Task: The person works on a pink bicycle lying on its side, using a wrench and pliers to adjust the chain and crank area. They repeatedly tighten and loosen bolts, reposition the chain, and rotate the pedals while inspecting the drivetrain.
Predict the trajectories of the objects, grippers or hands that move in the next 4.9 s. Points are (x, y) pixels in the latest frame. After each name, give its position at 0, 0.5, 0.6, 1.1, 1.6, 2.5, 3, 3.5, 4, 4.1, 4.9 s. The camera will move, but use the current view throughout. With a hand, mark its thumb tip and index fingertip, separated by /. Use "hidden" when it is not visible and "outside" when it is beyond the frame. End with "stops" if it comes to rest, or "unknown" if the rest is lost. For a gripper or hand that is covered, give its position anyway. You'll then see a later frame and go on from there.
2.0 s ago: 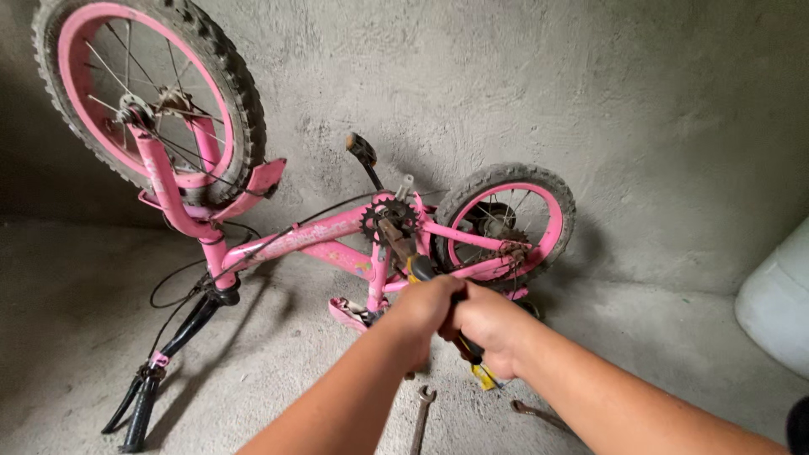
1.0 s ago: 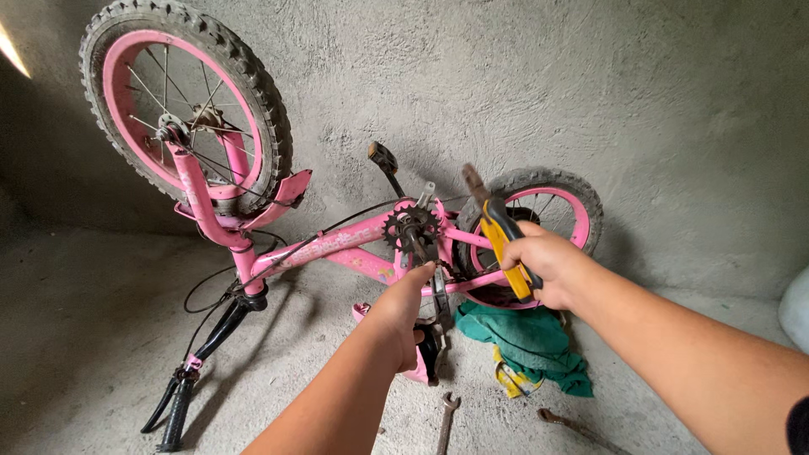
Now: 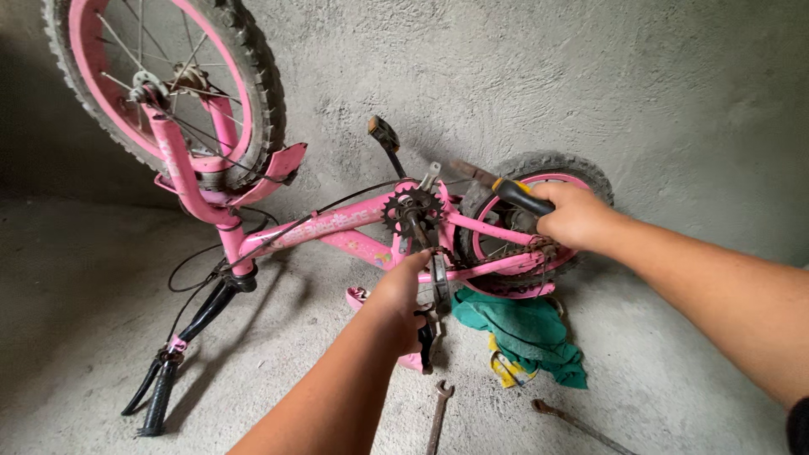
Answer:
yellow and black pliers: (508, 191) (469, 244) (473, 242) (483, 227) (498, 245) (548, 262) (533, 310) (489, 332) (531, 381) (513, 380) (495, 423)
offset ring wrench: (584, 428) (584, 428) (584, 428) (584, 428) (584, 428) (584, 428) (584, 428) hidden hidden hidden (553, 440)
black pedal and crank: (439, 281) hidden hidden hidden (438, 285) (418, 288) (442, 292) stops
left hand: (427, 250)/(414, 281) (454, 268)/(458, 280) (457, 269)/(463, 281) (444, 255)/(443, 261) (436, 268)/(435, 276) (427, 304)/(387, 318) (509, 274)/(510, 295) (494, 308)/(493, 309) (411, 293)/(405, 291) (405, 291)/(399, 288) (378, 348)/(374, 350)
right hand: (542, 229)/(529, 210) (476, 287)/(473, 264) (476, 286)/(471, 264) (501, 267)/(497, 253) (516, 282)/(505, 257) (576, 290)/(555, 281) (549, 314)/(525, 312) (491, 375)/(487, 349) (527, 393)/(535, 378) (518, 411)/(519, 407) (546, 439)/(558, 438)

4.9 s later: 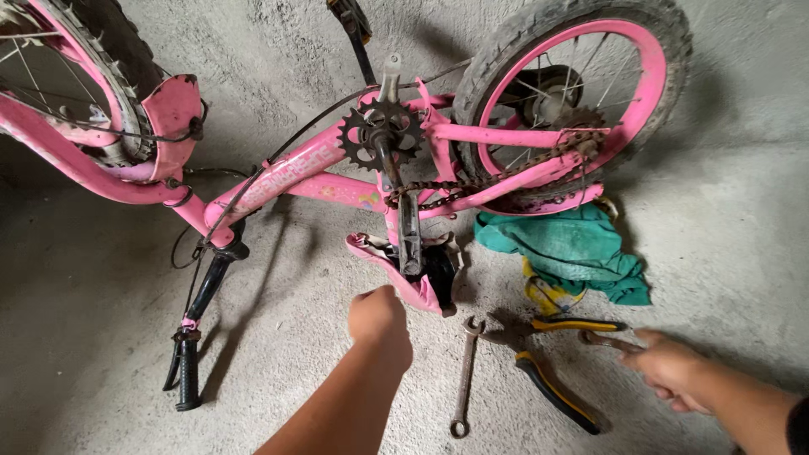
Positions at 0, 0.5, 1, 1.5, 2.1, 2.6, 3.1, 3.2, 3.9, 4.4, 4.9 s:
offset ring wrench: (626, 346) (643, 288) (522, 246) (512, 274) (468, 182) (527, 161) (547, 99) (555, 101) (571, 123) (651, 132) (721, 96)
rusty bicycle chain: (455, 190) (455, 190) (455, 190) (455, 190) (401, 106) (463, 97) (488, 24) (491, 22) (485, 45) (493, 49) (556, 60)
small pink bicycle: (316, 157) (316, 157) (316, 157) (316, 157) (282, 151) (277, 147) stops
left hand: (388, 291)/(387, 292) (396, 280)/(398, 279) (405, 239)/(415, 248) (397, 228)/(407, 244) (404, 221)/(409, 239) (398, 178)/(396, 199) (433, 229)/(412, 212) (429, 182)/(408, 162) (459, 85)/(446, 78) (442, 55)/(426, 62) (463, 97)/(460, 95)
right hand: (617, 350)/(632, 345) (623, 300)/(639, 285) (532, 255)/(523, 251) (495, 247)/(485, 251) (485, 198)/(468, 199) (540, 164)/(521, 168) (552, 142)/(532, 134) (560, 152)/(530, 132) (615, 168)/(581, 148) (691, 141)/(672, 131) (777, 122)/(753, 112)

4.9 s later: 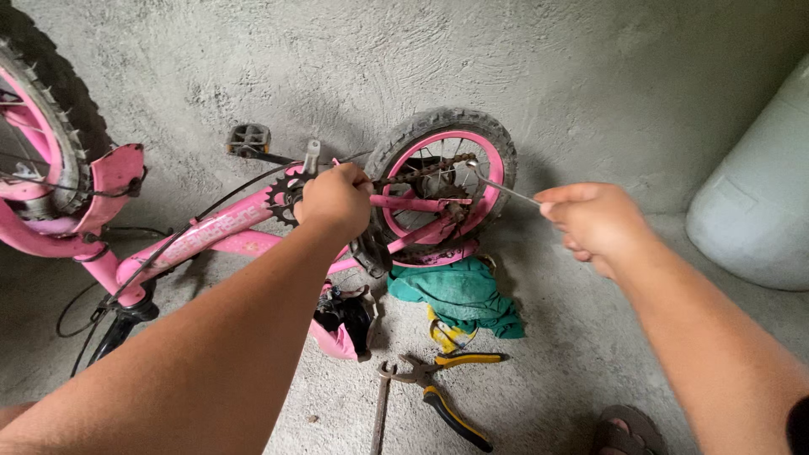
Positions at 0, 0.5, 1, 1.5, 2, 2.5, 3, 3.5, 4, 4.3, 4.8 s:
offset ring wrench: (521, 196) (514, 193) (519, 195) (522, 197) (515, 195) (474, 196) (449, 201) (408, 219) (407, 216) (406, 217) (497, 207)
rusty bicycle chain: (423, 171) (419, 177) (424, 173) (428, 174) (418, 174) (380, 169) (356, 182) (348, 177) (348, 180) (349, 179) (353, 185)
left hand: (370, 187)/(368, 185) (371, 194)/(367, 187) (377, 189)/(374, 182) (375, 191)/(375, 188) (365, 192)/(362, 183) (314, 173)/(312, 167) (272, 176)/(269, 171) (277, 168)/(275, 167) (272, 185)/(271, 179) (267, 194)/(264, 188) (292, 199)/(241, 190)
right hand: (546, 212)/(538, 205) (538, 203)/(527, 196) (547, 210)/(534, 202) (549, 211)/(539, 206) (541, 206)/(529, 201) (497, 203)/(489, 203) (473, 209)/(461, 208) (427, 229)/(423, 220) (427, 229)/(423, 221) (430, 231)/(424, 223) (509, 225)/(510, 217)

